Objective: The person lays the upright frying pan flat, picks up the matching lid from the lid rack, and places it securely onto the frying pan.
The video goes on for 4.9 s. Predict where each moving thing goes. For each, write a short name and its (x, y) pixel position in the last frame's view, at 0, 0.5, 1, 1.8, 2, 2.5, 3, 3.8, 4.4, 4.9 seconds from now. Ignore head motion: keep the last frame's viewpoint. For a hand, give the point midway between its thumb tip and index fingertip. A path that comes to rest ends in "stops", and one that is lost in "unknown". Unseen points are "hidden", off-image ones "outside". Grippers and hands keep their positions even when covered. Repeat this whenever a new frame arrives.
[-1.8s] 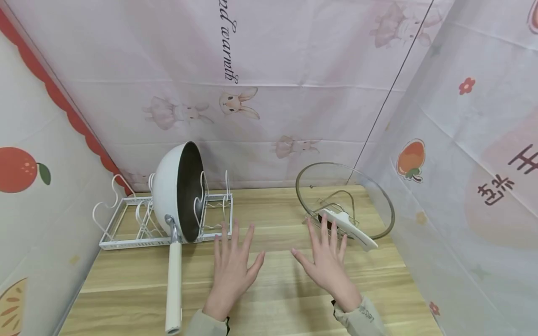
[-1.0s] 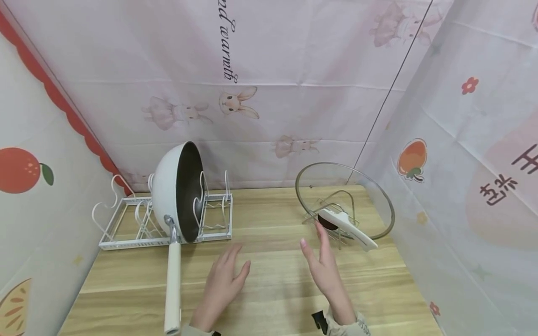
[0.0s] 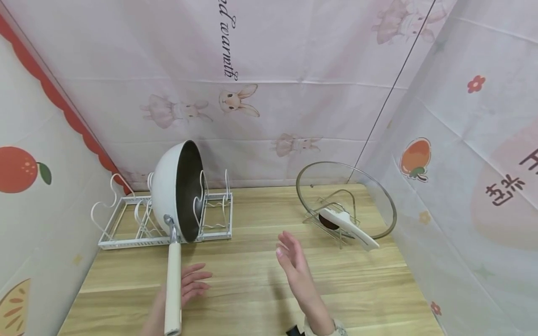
left hand: (191, 264) (167, 256) (161, 253) (160, 246) (161, 246) (173, 245) (181, 257) (183, 256) stops
right hand: (276, 240) (245, 246) (217, 258) (170, 281) (166, 280) (155, 300) (154, 306) (156, 308) stops

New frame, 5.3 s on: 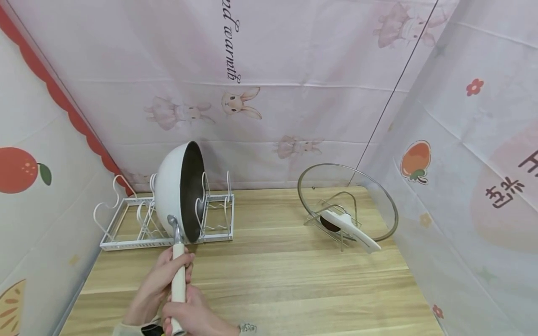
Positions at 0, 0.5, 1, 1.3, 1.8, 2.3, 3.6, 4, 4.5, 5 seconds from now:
white frying pan with cream handle: (180, 194) (178, 189) (176, 186) (176, 185) (175, 183) (174, 178) (168, 169) (165, 162) (163, 156) (164, 153)
left hand: (189, 257) (187, 257) (187, 258) (186, 258) (186, 258) (186, 256) (185, 251) (184, 248) stops
right hand: (162, 309) (160, 309) (161, 312) (161, 313) (161, 318) (160, 317) (157, 319) (154, 321) stops

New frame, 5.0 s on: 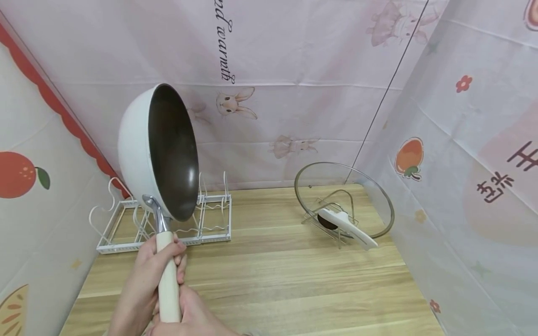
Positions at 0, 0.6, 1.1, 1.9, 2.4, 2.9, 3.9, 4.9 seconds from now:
white frying pan with cream handle: (159, 155) (162, 155) (166, 155) (175, 156) (173, 158) (172, 158) (174, 163) (179, 165)
left hand: (180, 246) (181, 247) (185, 243) (190, 237) (187, 240) (190, 245) stops
right hand: (148, 319) (148, 317) (152, 313) (158, 310) (157, 310) (154, 307) stops

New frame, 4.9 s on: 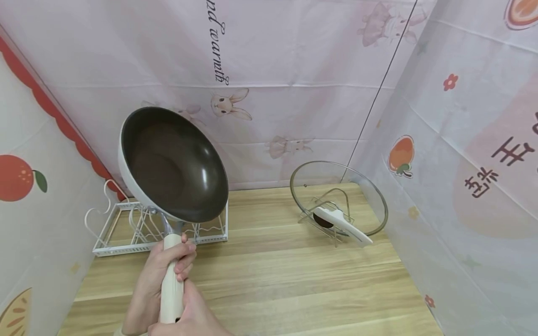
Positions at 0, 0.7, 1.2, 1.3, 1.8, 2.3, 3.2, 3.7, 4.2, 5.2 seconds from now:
white frying pan with cream handle: (173, 166) (174, 167) (176, 169) (176, 170) (176, 172) (177, 173) (180, 175) (181, 177) stops
right hand: (151, 302) (155, 296) (158, 292) stops

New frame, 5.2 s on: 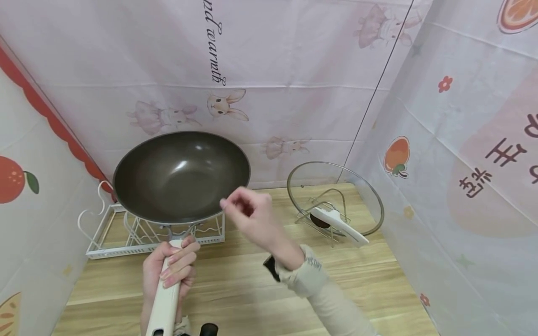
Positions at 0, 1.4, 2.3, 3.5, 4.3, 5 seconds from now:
white frying pan with cream handle: (182, 178) (185, 176) (191, 172) (212, 168) (230, 173) (245, 183)
right hand: (219, 208) (246, 159) (253, 161) (273, 167) (291, 180) (306, 200)

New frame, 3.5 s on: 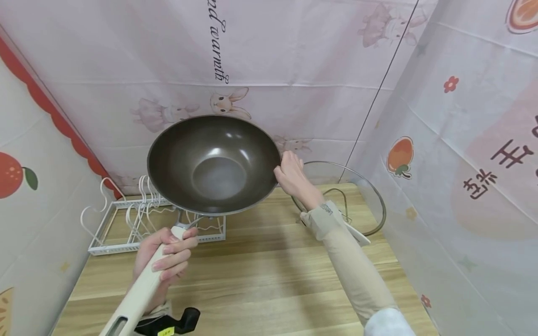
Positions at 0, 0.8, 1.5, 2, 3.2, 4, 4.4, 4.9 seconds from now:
white frying pan with cream handle: (214, 166) (233, 172) (247, 182) (251, 188) (267, 230) (269, 243) (270, 251) (271, 254)
left hand: (178, 237) (180, 239) (178, 245) (177, 241) (194, 276) (198, 290) (202, 293) (206, 291)
right hand: (276, 166) (294, 180) (309, 200) (308, 210) (321, 250) (320, 264) (320, 272) (317, 274)

